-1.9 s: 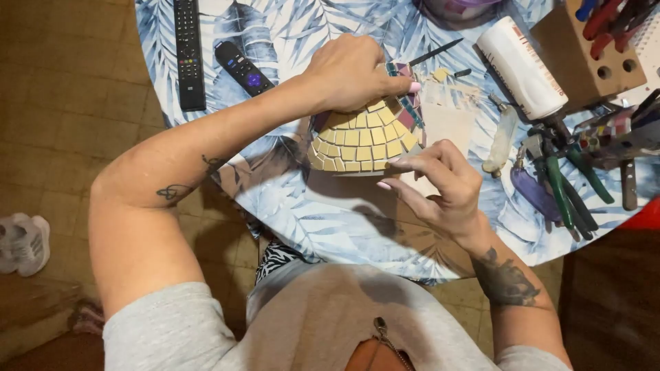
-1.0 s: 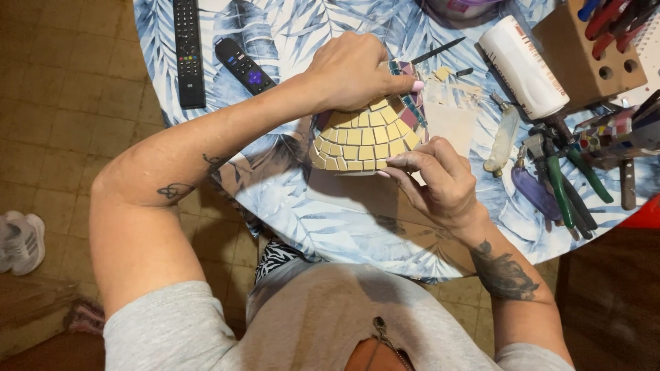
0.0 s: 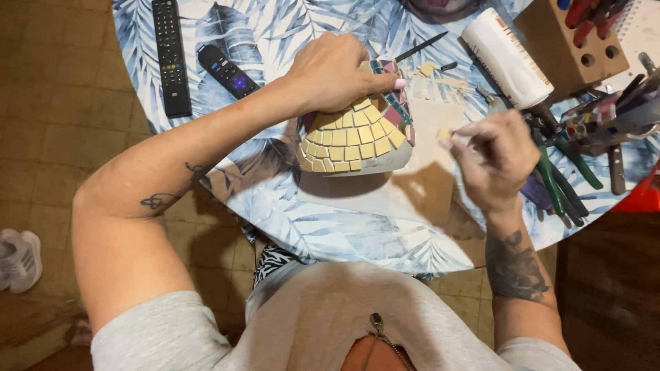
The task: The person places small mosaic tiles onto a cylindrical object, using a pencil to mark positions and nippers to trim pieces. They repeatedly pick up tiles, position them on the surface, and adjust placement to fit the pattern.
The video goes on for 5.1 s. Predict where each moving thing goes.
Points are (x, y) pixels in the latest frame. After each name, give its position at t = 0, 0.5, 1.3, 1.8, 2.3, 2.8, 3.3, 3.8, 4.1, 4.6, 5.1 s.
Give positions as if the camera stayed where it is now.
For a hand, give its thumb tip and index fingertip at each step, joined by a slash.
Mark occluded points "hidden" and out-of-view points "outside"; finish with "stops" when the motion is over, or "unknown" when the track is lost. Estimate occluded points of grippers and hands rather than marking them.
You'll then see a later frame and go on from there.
small yellow tile: (443, 135) (370, 164) stops
black pencil: (421, 46) (421, 46) (421, 46) (421, 46) (421, 46) (421, 46) (421, 46) (404, 43) (529, 23) (446, 184) (441, 194)
right hand: (447, 134)/(464, 134) (373, 169)/(384, 159) (372, 168)/(382, 156) (371, 171)/(379, 159) (371, 168)/(381, 159) (369, 173)/(386, 157) (453, 116)/(466, 124) (422, 51)/(423, 34) (497, 1)/(515, 1) (401, 173)/(400, 167) (400, 173)/(400, 171)

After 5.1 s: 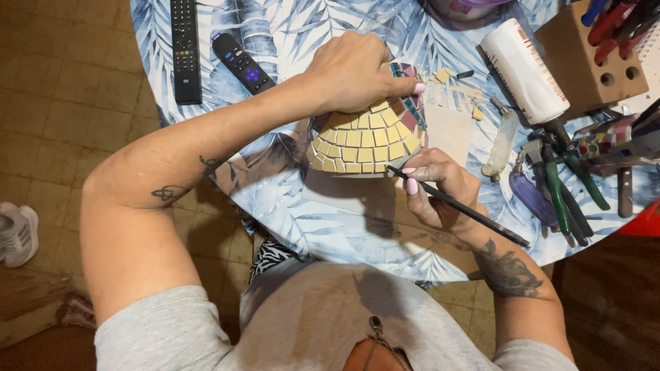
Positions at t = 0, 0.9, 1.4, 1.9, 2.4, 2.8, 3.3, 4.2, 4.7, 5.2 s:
mosaic-covered pot: (366, 122) (366, 122) (366, 122) (367, 122) (367, 123) (367, 122) (365, 120) (360, 110) (333, 37) (331, 17)
small yellow tile: (381, 167) (381, 167) (381, 167) (381, 167) (381, 169) (381, 169) (379, 168) (372, 160) (352, 92) (371, 98)
black pencil: (458, 205) (457, 205) (460, 207) (466, 204) (417, 190) (413, 193) (410, 191) (406, 183) (386, 111) (411, 116)
left hand: (421, 88)/(364, 85) (423, 87)/(363, 81) (422, 87)/(365, 83) (424, 87)/(367, 84) (422, 88)/(366, 86) (422, 87)/(365, 86) (419, 56)/(358, 84) (419, 39)/(360, 71) outside outside
right hand: (412, 179)/(413, 177) (411, 178)/(415, 177) (411, 181)/(412, 180) (430, 177)/(420, 169) (381, 178)/(394, 164) (382, 177)/(392, 162) (383, 172)/(391, 160) (375, 161)/(388, 157) (354, 94)/(366, 89) (374, 97)/(383, 99)

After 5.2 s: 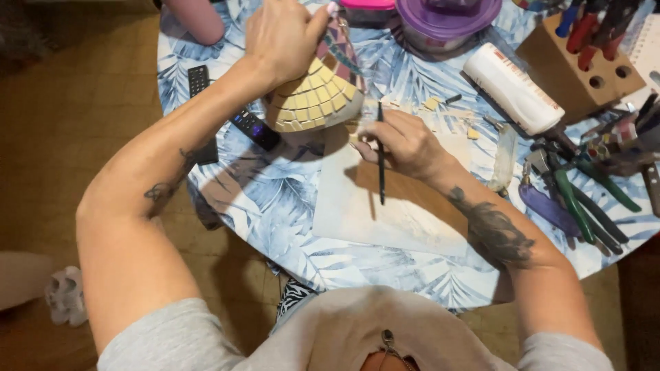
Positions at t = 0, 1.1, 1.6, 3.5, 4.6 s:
mosaic-covered pot: (315, 74) (294, 86) stops
small yellow tile: (355, 138) (397, 176) (391, 179) (374, 168) (367, 172)
black pencil: (381, 153) (427, 193) (418, 196) (401, 88) (401, 88)
green-handled tile nippers: (580, 183) (580, 183) (580, 183) (574, 154) (425, 177)
left hand: (328, 5)/(306, 50) (351, 142)/(338, 123) (386, 173)/(377, 181) (368, 157)/(362, 179) (362, 166)/(356, 178)
right hand: (355, 138)/(363, 138) (398, 179)/(408, 174) (392, 183)/(401, 177) (611, 183)/(605, 198) (460, 196)/(449, 181)

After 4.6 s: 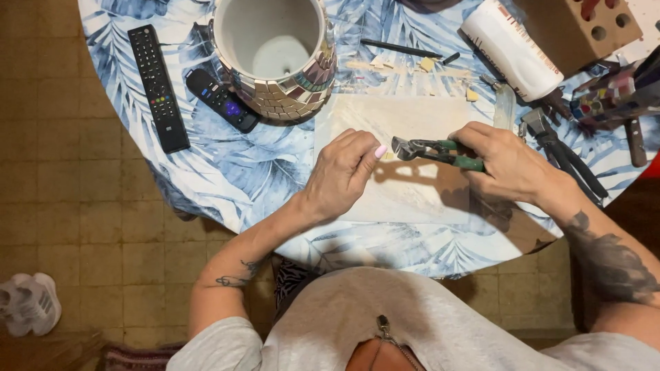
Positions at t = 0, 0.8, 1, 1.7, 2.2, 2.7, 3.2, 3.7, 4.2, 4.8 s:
small yellow tile: (387, 156) (391, 157) (389, 157) (388, 157) (387, 156) (384, 161) (393, 177) (394, 178) (394, 178) (386, 176)
green-handled tile nippers: (438, 153) (434, 157) (435, 156) (432, 157) (435, 147) (571, 156) (578, 171) stops
left hand: (382, 150)/(371, 162) (386, 146)/(380, 166) (386, 146)/(380, 167) (385, 145)/(381, 165) (382, 144)/(379, 165) (380, 155)/(366, 172) (384, 165)/(380, 189) stops
right hand: (473, 169)/(460, 153) (459, 165)/(459, 158) (458, 160)/(460, 158) (456, 161)/(459, 164) (462, 154)/(467, 153) (548, 170)/(601, 171) (408, 173)/(418, 156) (410, 167)/(420, 152) (411, 163)/(421, 151) (386, 205)/(387, 173)

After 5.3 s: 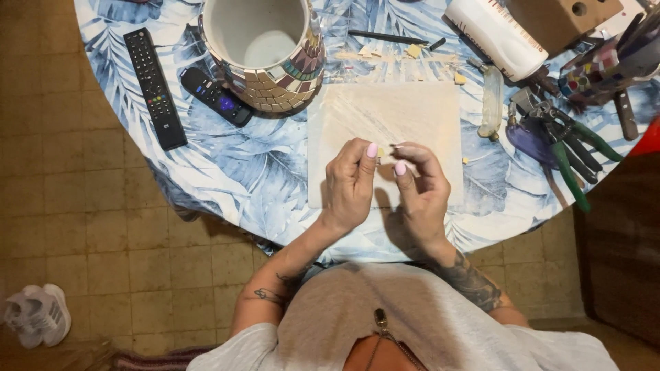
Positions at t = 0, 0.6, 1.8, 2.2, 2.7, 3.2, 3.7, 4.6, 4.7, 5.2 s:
small yellow tile: (381, 153) (393, 154) (399, 157) (397, 158) hidden hidden hidden hidden hidden hidden
left hand: (370, 146)/(378, 166) (387, 155)/(401, 169) (394, 162)/(394, 154) (395, 164)/(394, 155) (397, 214)/(385, 173) (399, 228)/(386, 174) (398, 230)/(387, 174) (398, 233)/(388, 176) (399, 232)/(387, 177) (415, 192)/(404, 152)
right hand: (401, 162)/(402, 151) (394, 161)/(399, 157) (409, 146)/(405, 160) (398, 153)/(402, 171) (416, 163)/(423, 167) (410, 166)/(418, 166) (376, 130)/(385, 132) (372, 127)/(382, 128) (349, 103)/(358, 106) (431, 156)/(429, 182)

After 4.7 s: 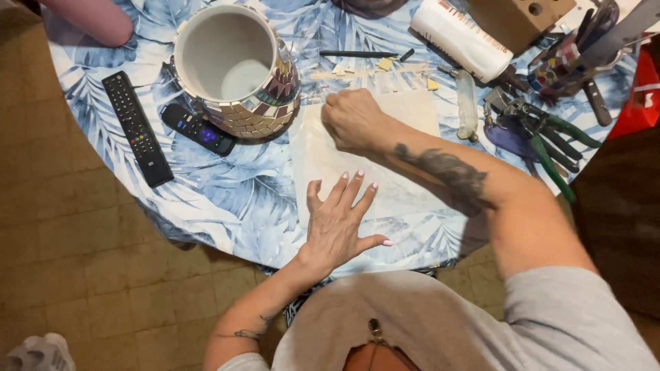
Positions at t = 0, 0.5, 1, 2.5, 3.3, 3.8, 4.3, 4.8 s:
small yellow tile: hidden hidden (395, 172) (396, 170) (384, 177) (384, 184) (383, 178) (384, 177)
left hand: (391, 243)/(373, 189) (400, 203)/(384, 166) (392, 188)/(387, 169) (398, 187)/(393, 167) (378, 180)/(380, 170) (380, 188)/(386, 175) (373, 188)/(375, 168) (380, 186)/(376, 176)
right hand: (329, 121)/(337, 123) (411, 166)/(413, 191) (402, 170)/(394, 199) (425, 184)/(382, 177) (389, 189)/(388, 173) (382, 187)/(392, 181) (383, 182)/(394, 174) (385, 182)/(394, 176)

